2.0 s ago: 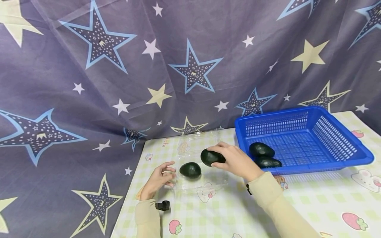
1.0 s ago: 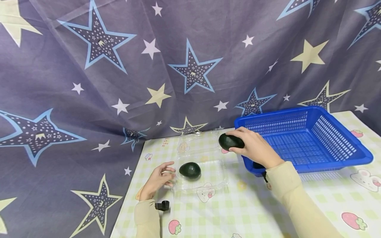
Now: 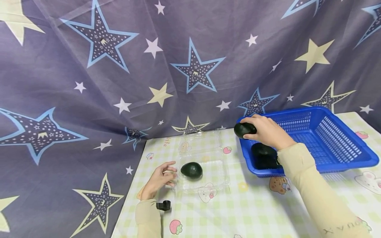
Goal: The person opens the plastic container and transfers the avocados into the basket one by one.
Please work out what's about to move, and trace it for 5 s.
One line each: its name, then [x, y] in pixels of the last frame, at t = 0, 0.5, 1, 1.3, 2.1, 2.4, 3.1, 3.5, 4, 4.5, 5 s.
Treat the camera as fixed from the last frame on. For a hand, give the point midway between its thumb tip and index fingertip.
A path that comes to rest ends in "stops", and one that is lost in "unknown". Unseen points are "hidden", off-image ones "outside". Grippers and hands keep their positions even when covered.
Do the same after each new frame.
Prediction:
dark green avocado: [245, 130] [246, 128] [251, 129] [252, 132] [254, 138] stops
right hand: [236, 130] [237, 127] [243, 127] [245, 130] [248, 133] [247, 131] [234, 129] [221, 134] [205, 142] [196, 152] [189, 160]

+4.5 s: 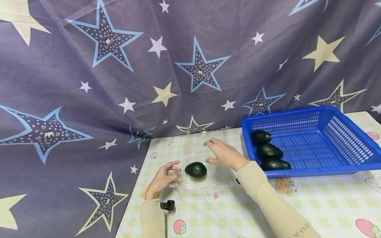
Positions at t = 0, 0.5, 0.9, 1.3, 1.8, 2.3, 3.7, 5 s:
dark green avocado: [196, 170] [196, 170] [195, 170] [194, 171] [193, 171] [194, 169] [222, 150] [254, 141]
right hand: [200, 152] [193, 160] [188, 164] [186, 168] [188, 172] [189, 170] [215, 150] [246, 142]

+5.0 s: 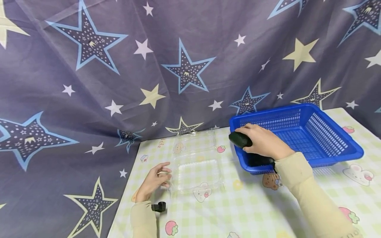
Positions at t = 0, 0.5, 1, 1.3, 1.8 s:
dark green avocado: [240, 139] [252, 141] [255, 146] stops
right hand: [233, 140] [245, 140] [249, 146] [246, 150] [246, 146]

